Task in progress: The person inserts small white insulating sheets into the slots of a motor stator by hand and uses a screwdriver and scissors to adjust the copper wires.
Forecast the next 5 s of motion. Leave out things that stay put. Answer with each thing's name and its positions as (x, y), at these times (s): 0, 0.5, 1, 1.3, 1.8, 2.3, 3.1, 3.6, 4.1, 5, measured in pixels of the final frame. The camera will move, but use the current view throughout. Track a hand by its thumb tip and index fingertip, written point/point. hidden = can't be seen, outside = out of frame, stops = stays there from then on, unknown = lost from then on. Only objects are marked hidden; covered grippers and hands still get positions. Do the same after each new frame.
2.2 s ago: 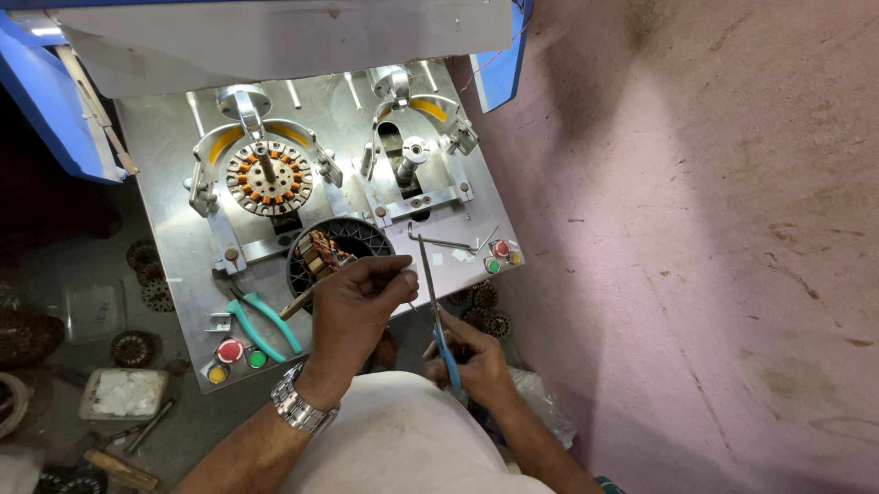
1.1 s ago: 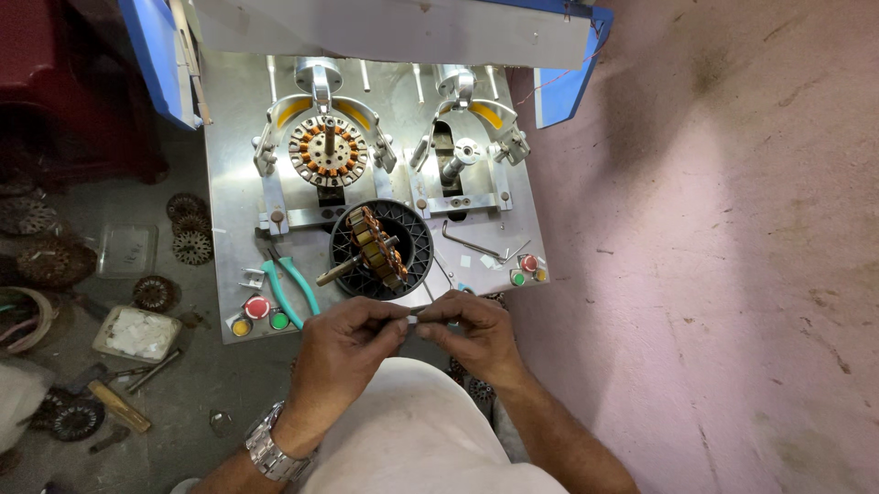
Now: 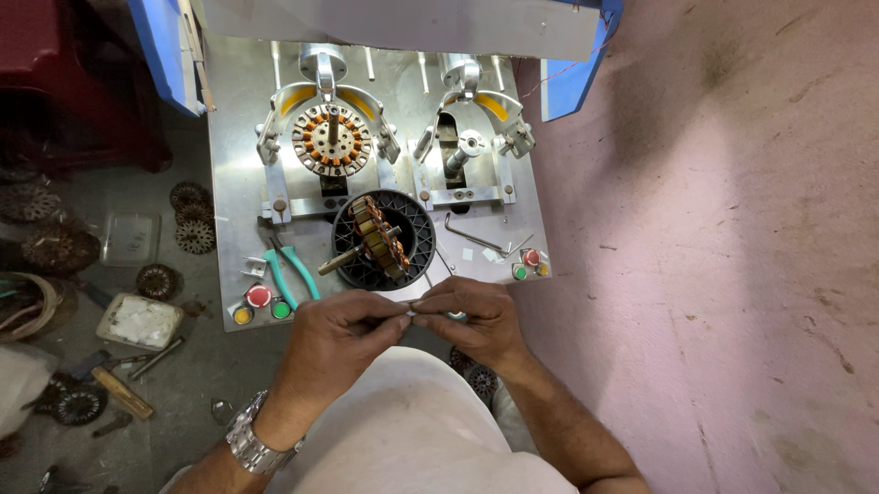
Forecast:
copper-wound stator with shaft: (378, 239) (378, 239) (378, 239) (378, 239) (378, 239) (372, 242) (376, 246) (377, 247) (376, 248) (355, 254)
small white insulating sheet: (411, 314) (401, 312) (403, 310) (405, 311) (410, 303) (394, 257) (393, 255) (391, 257) hidden hidden
left hand: (401, 322)/(403, 310) (404, 331)/(396, 320) (396, 325)/(398, 315) (397, 324)/(398, 315) (396, 320)/(399, 305) (370, 270)/(359, 254) (372, 270)/(371, 240) (370, 268)/(370, 241) (370, 269)/(369, 241) (351, 282)/(346, 268)
right hand: (422, 320)/(420, 307) (417, 322)/(407, 304) (414, 322)/(412, 311) (420, 323)/(414, 308) (415, 314)/(408, 294) (402, 266)/(402, 250) (400, 263)/(403, 258) (398, 269)/(399, 256) (396, 267)/(393, 255) (383, 270)/(377, 258)

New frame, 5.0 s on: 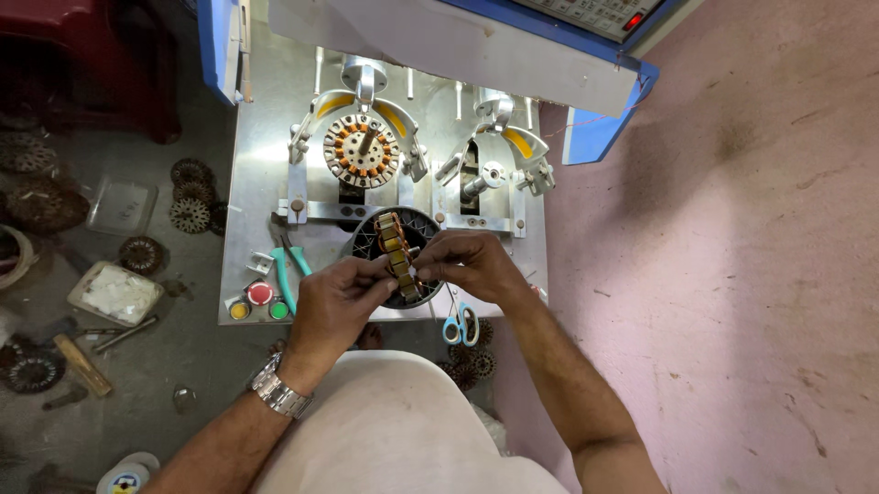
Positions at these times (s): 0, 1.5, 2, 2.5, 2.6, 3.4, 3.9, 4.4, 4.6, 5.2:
green-handled screwdriver: hidden hidden (450, 291) (510, 282) (515, 288) (467, 310) (481, 277) (499, 289) (491, 292) (476, 283)
copper-wound stator with shaft: (397, 257) (408, 254) (423, 256) stops
left hand: (392, 284)/(387, 269) (378, 271)/(377, 255) (434, 311)/(415, 202) (436, 305)/(425, 219) (438, 304)/(425, 218) (413, 278)/(423, 222) stops
right hand: (421, 277)/(417, 265) (470, 272)/(473, 268) (444, 297)/(452, 291) (485, 286)/(499, 274) (489, 288)/(499, 277) (443, 289)/(466, 286) (445, 274)/(449, 265) (457, 280)/(484, 273) (456, 282)/(482, 279) (441, 276)/(459, 274)

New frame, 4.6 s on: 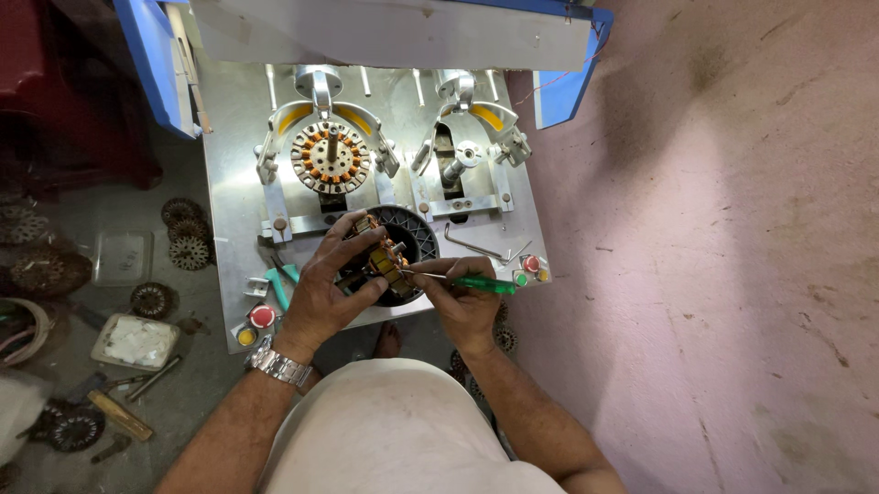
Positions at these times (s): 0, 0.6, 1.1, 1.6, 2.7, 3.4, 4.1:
green-handled screwdriver: (464, 281) (447, 275) (452, 263) (445, 268) (444, 259) (433, 287) hidden
small white insulating sheet: (469, 263) (469, 263) (469, 263) (469, 263) (469, 263) (469, 263) (514, 282)
left hand: (384, 285)/(381, 232) (384, 285)/(379, 231) (401, 295)/(373, 268) (399, 297)/(369, 279) (396, 297)/(370, 273) (396, 303)/(373, 268) (375, 285)/(373, 271)
right hand: (427, 278)/(452, 269) (410, 275)/(427, 270) (417, 266)/(429, 249) (407, 267)/(420, 259) (406, 262)/(420, 246) (426, 298)/(428, 281) (494, 301)/(484, 286)

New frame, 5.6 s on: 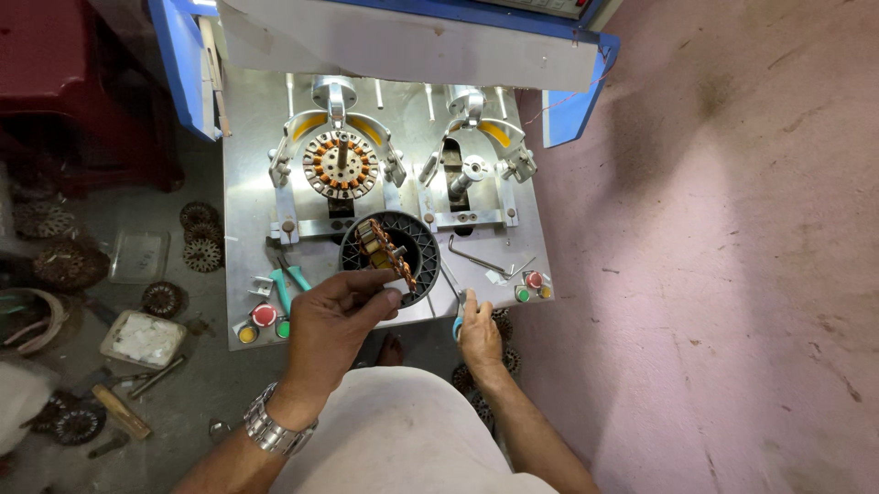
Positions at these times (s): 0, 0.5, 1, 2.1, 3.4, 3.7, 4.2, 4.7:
blue-handled scissors: (459, 298) (447, 341) (444, 341) (461, 285) stops
small white insulating sheet: (398, 284) (435, 269) (433, 269) (389, 309) (408, 328) (407, 325) (404, 329) (400, 332)
left hand: (392, 295)/(391, 274) (430, 279)/(429, 265) (431, 275)/(430, 263) (385, 324)/(385, 311) (397, 338)/(399, 327) (400, 334)/(400, 323) (397, 337)/(399, 327) (394, 339)/(395, 330)
right hand: (465, 324)/(471, 290) (447, 400)/(450, 322) (431, 398)/(443, 324) (461, 311)/(461, 281) (419, 337)/(416, 322) (416, 331)/(413, 319) (414, 337)/(412, 324) (411, 343)/(405, 327)

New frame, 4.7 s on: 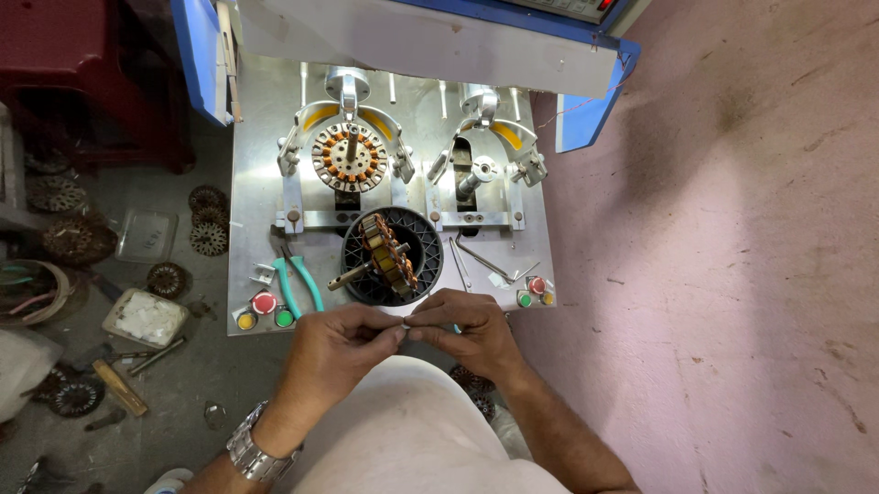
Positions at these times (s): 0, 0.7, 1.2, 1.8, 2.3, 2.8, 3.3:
small white insulating sheet: (405, 325) (412, 285) (405, 265) (404, 267) hidden hidden hidden
left hand: (399, 332)/(400, 323) (398, 308)/(399, 286) (383, 280)/(378, 248) (378, 277)/(382, 252) (376, 278)/(377, 259) (374, 280)/(379, 259) (379, 286)/(370, 264)
right hand: (416, 336)/(410, 320) (421, 296)/(416, 278) (411, 274)/(414, 261) (411, 274)/(412, 265) (408, 277)/(407, 265) (401, 276)/(400, 267) (401, 280)/(401, 272)

